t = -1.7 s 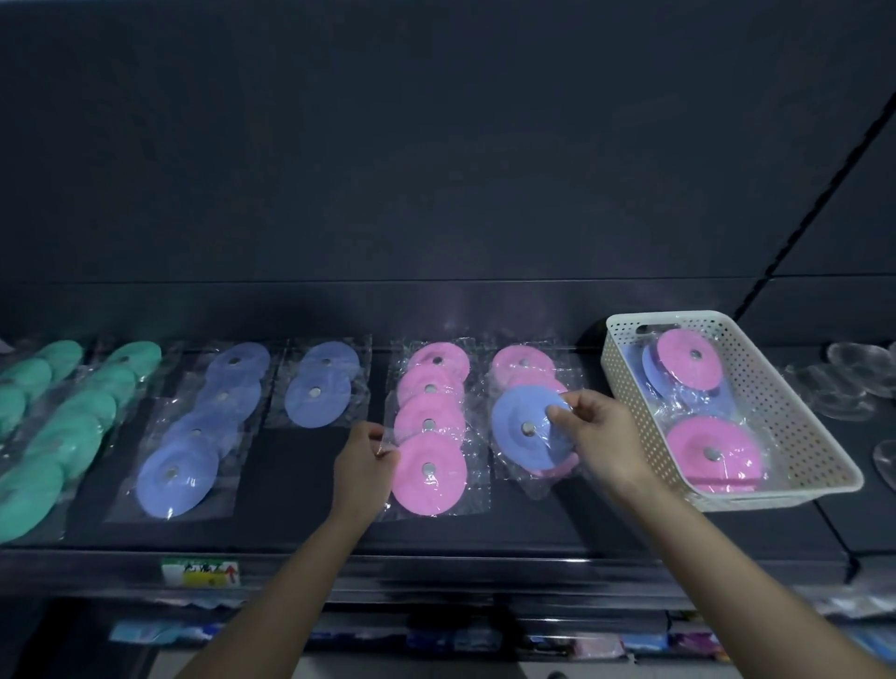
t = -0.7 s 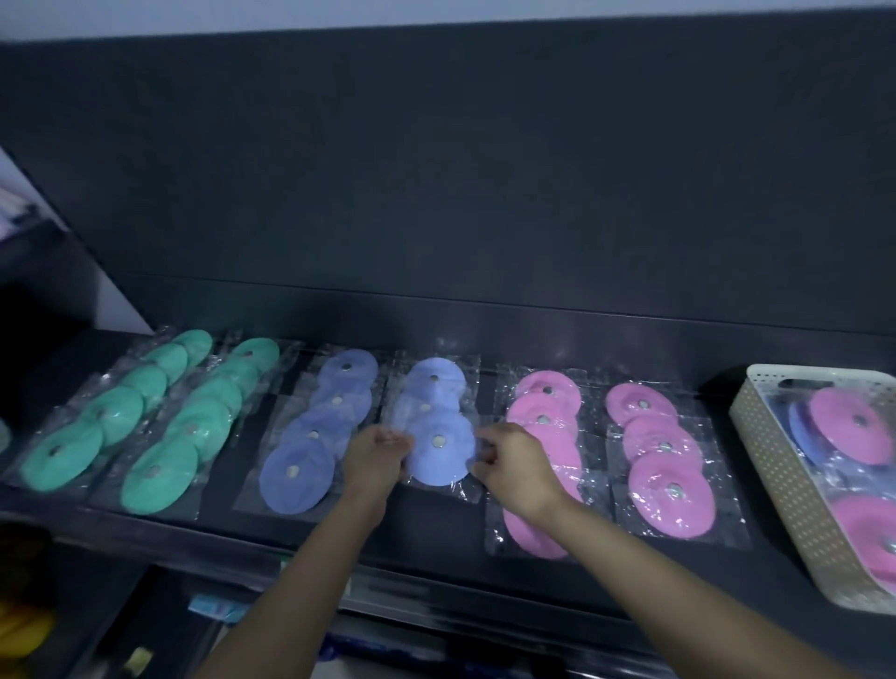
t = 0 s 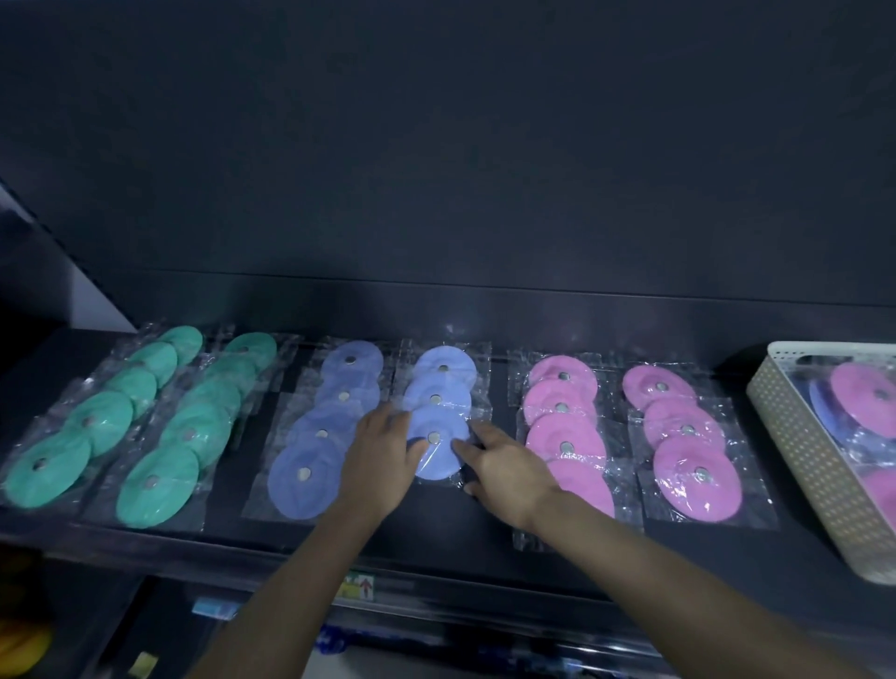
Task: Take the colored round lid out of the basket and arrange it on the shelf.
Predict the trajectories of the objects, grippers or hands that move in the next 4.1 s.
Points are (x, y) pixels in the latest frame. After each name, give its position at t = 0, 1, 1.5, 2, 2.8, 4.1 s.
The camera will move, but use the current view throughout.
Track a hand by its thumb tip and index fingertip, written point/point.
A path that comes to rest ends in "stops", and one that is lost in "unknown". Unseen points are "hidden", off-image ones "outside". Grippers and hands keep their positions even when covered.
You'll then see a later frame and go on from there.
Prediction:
pink round lid in plastic wrap: (883, 496) (883, 496) (853, 515) (852, 448) (734, 376) (783, 365)
pink round lid in plastic wrap: (868, 398) (868, 398) (868, 398) (868, 398) (849, 394) (876, 418)
left hand: (422, 445)/(405, 432) (672, 423)/(660, 388) (893, 448)/(874, 413) outside (786, 365)/(772, 362) (854, 354)/(887, 374)
right hand: (469, 480)/(455, 433) (776, 424)/(763, 404) outside outside (857, 423)/(876, 413) outside

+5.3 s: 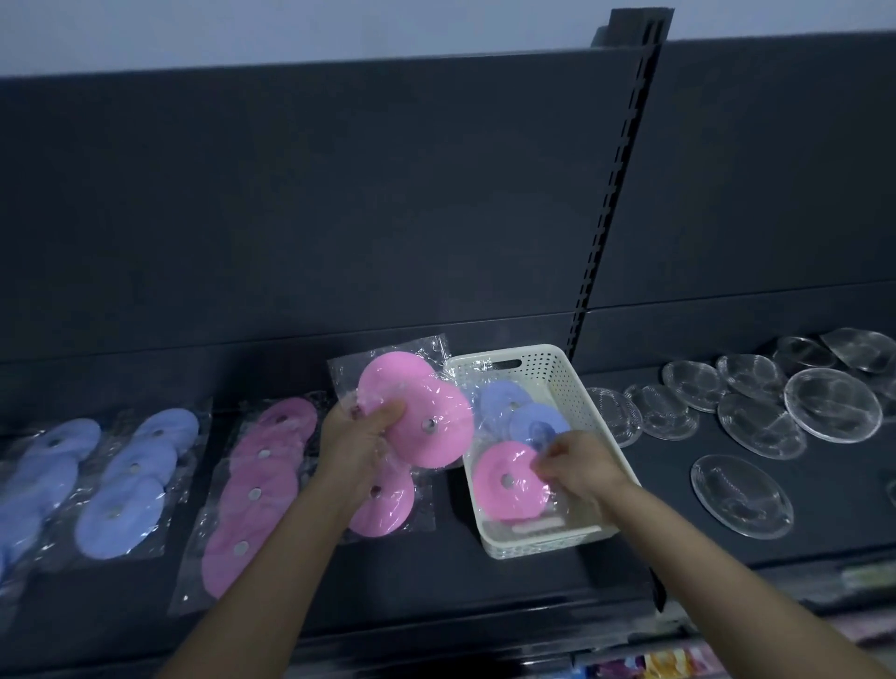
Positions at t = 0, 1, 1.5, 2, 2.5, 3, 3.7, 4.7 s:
pink round lid in plastic wrap: (393, 382) (194, 465) (188, 482) (210, 474) (284, 483) (234, 538) (237, 583) (239, 585)
pink round lid in plastic wrap: (430, 423) (254, 497) (250, 513) (268, 507) (339, 535) (382, 558) (383, 557) (376, 561)
pink round lid in plastic wrap: (511, 482) (399, 519) (383, 548) (382, 518) (382, 514) stops
left hand: (404, 404)/(389, 392) (211, 487)/(204, 473) (203, 504)/(201, 495) (221, 498)/(220, 482) (286, 499)/(288, 494) (218, 536)/(223, 533) (204, 594)/(192, 553) (229, 606)/(247, 536)
right hand: (540, 466)/(543, 475) (402, 479)/(386, 495) (350, 544)/(350, 491) (358, 563)/(353, 496) (344, 535)/(363, 488) (392, 550)/(381, 503) (355, 595)/(368, 529) (350, 593)/(362, 543)

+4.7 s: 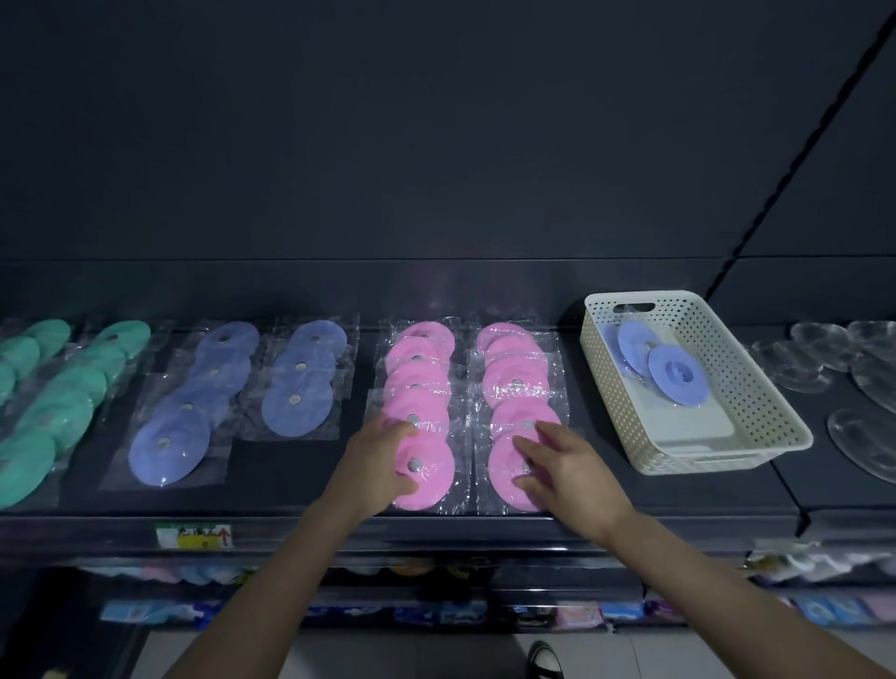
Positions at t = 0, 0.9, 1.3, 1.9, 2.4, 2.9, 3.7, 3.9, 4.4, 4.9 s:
blue round lid in plastic wrap: (678, 374) (678, 374) (678, 374) (678, 374) (661, 361) (664, 366) (708, 349) (708, 350) (723, 332) (682, 318)
blue round lid in plastic wrap: (638, 346) (638, 346) (638, 346) (638, 346) (640, 343) (632, 352) (627, 367) (635, 370) (650, 311) (584, 287)
blue round lid in plastic wrap: (612, 343) (612, 343) (612, 343) (612, 343) hidden hidden hidden hidden (647, 278) (564, 261)
left hand: (408, 484)/(415, 430) (425, 384)/(408, 375) (422, 359)/(402, 335) (474, 330)/(464, 309) (627, 318)/(634, 309) (644, 344)/(631, 323) (654, 364)/(614, 333) (668, 365)/(625, 334) (679, 306)/(649, 300) (581, 279)/(575, 291)
right hand: (519, 484)/(520, 447) (514, 396)/(526, 385) (469, 380)/(471, 347) (556, 349)/(543, 331) (660, 364)/(667, 363) (668, 370)/(672, 365) (737, 336)/(757, 352) (738, 339)/(757, 350) (765, 335)/(772, 345) (726, 302)/(711, 300)

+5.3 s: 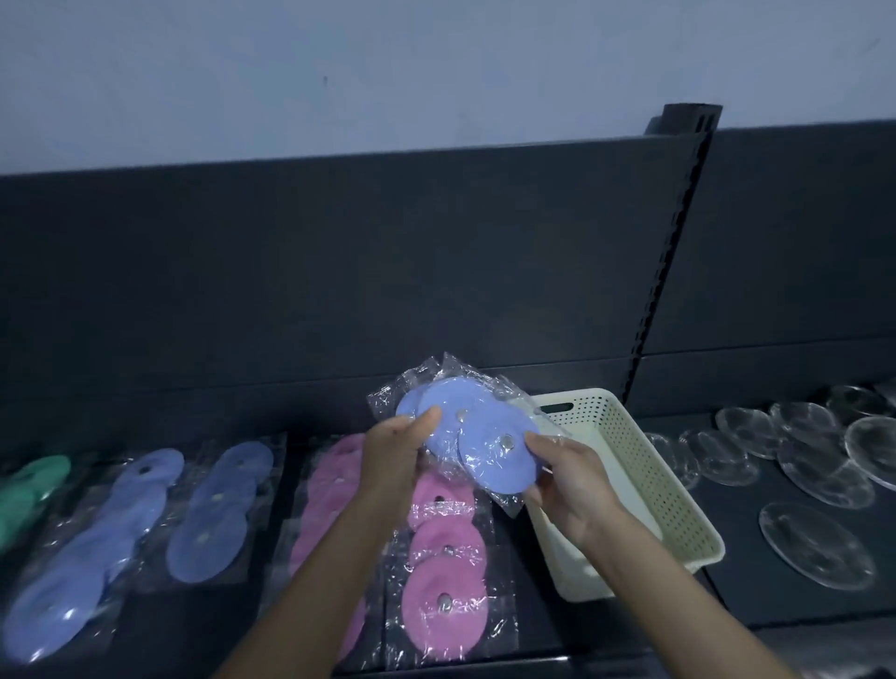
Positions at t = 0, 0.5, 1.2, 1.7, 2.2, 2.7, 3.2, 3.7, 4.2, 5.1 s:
blue round lid in plastic wrap: (500, 447) (421, 471) (301, 568) (276, 561) (267, 534) (278, 549) (247, 574) (187, 600) (183, 618) (163, 621)
blue round lid in plastic wrap: (454, 413) (393, 428) (297, 499) (282, 498) (285, 480) (296, 495) (265, 515) (198, 536) (91, 527) (16, 605)
blue round lid in plastic wrap: (413, 403) (349, 440) (252, 498) (179, 532) (171, 565) (186, 599) (201, 572) (191, 566) (179, 561) (179, 561)
left hand: (437, 414)/(426, 436) (382, 464)/(397, 463) (270, 542)/(231, 570) (156, 563)/(160, 503) (137, 570)/(135, 566) (169, 556)/(180, 521) (207, 580)/(229, 516) (162, 530)/(174, 532) (61, 534)/(47, 539) outside
right hand: (522, 440)/(520, 443) (442, 466)/(441, 464) (332, 522)/(339, 515) (317, 515)/(321, 522) (313, 504)/(309, 510) (318, 524)/(322, 525) (291, 541)/(286, 548) (232, 561)/(229, 568) (235, 580)/(231, 553) (78, 621)/(115, 563)

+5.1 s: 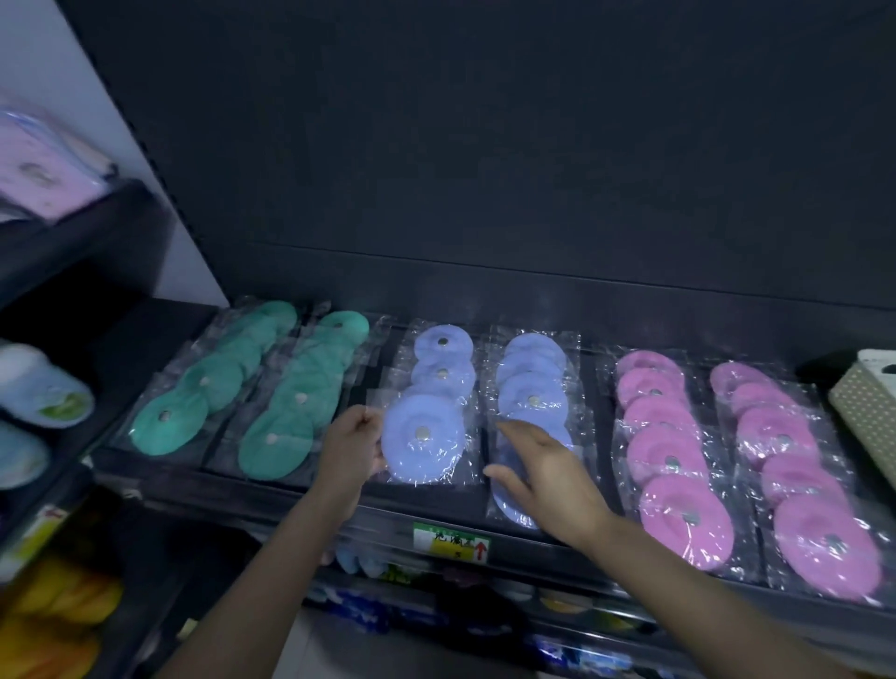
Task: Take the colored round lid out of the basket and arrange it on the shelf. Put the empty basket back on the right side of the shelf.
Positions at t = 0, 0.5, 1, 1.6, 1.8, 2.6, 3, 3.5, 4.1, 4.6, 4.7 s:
blue round lid in plastic wrap: (423, 437) (418, 455) (411, 462) (413, 453) (408, 460) (425, 470) (425, 470) (425, 470) hidden hidden hidden
white perforated plastic basket: (871, 413) (871, 413) (871, 413) (871, 413) (871, 413) (871, 413) (871, 413) (871, 413) (871, 413) outside outside
left hand: (376, 423)/(385, 430) (397, 436)/(387, 437) (382, 433)/(379, 439) (404, 422)/(382, 389) (409, 422)/(383, 396) (435, 423)/(421, 389) (474, 424)/(459, 399) (686, 428)/(670, 395) outside outside outside
right hand: (488, 466)/(495, 422) (445, 490)/(444, 459) (431, 491)/(436, 450) (443, 485)/(441, 436) (433, 477)/(432, 420) (515, 458)/(530, 425) (549, 451)/(560, 428) (797, 469)/(792, 438) outside outside outside

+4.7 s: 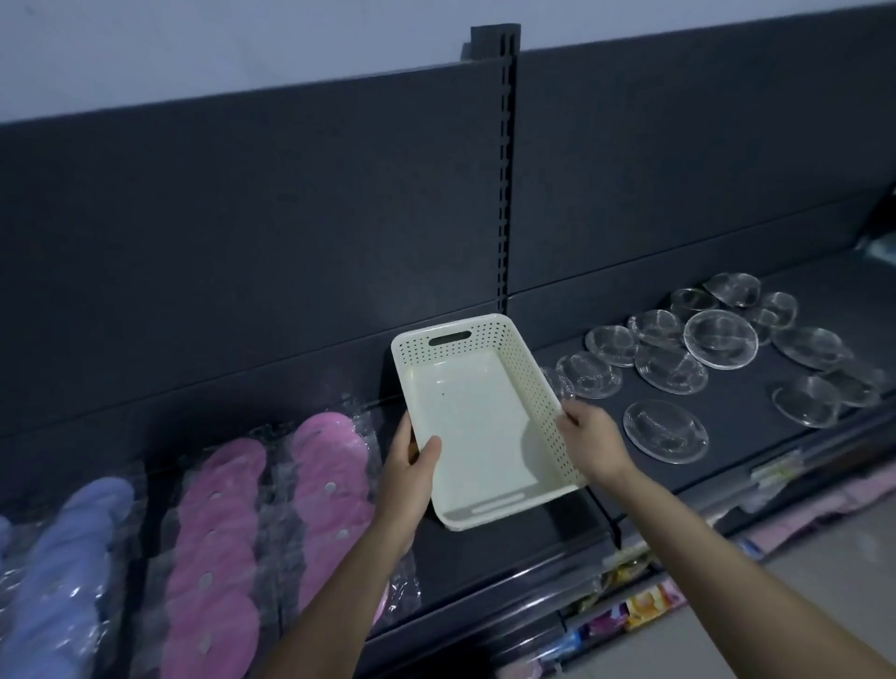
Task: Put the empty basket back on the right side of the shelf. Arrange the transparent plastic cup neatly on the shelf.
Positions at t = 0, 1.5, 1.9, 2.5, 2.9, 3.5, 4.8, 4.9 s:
white perforated plastic basket: (484, 420) outside outside (892, 280) outside outside outside outside
left hand: (439, 441)/(431, 407) (895, 326)/outside outside (887, 257)/(878, 251) outside outside (858, 312)/(839, 311) (859, 315)/(844, 312)
right hand: (567, 420)/(569, 439) outside outside outside outside outside outside/(869, 273) outside/(874, 289)

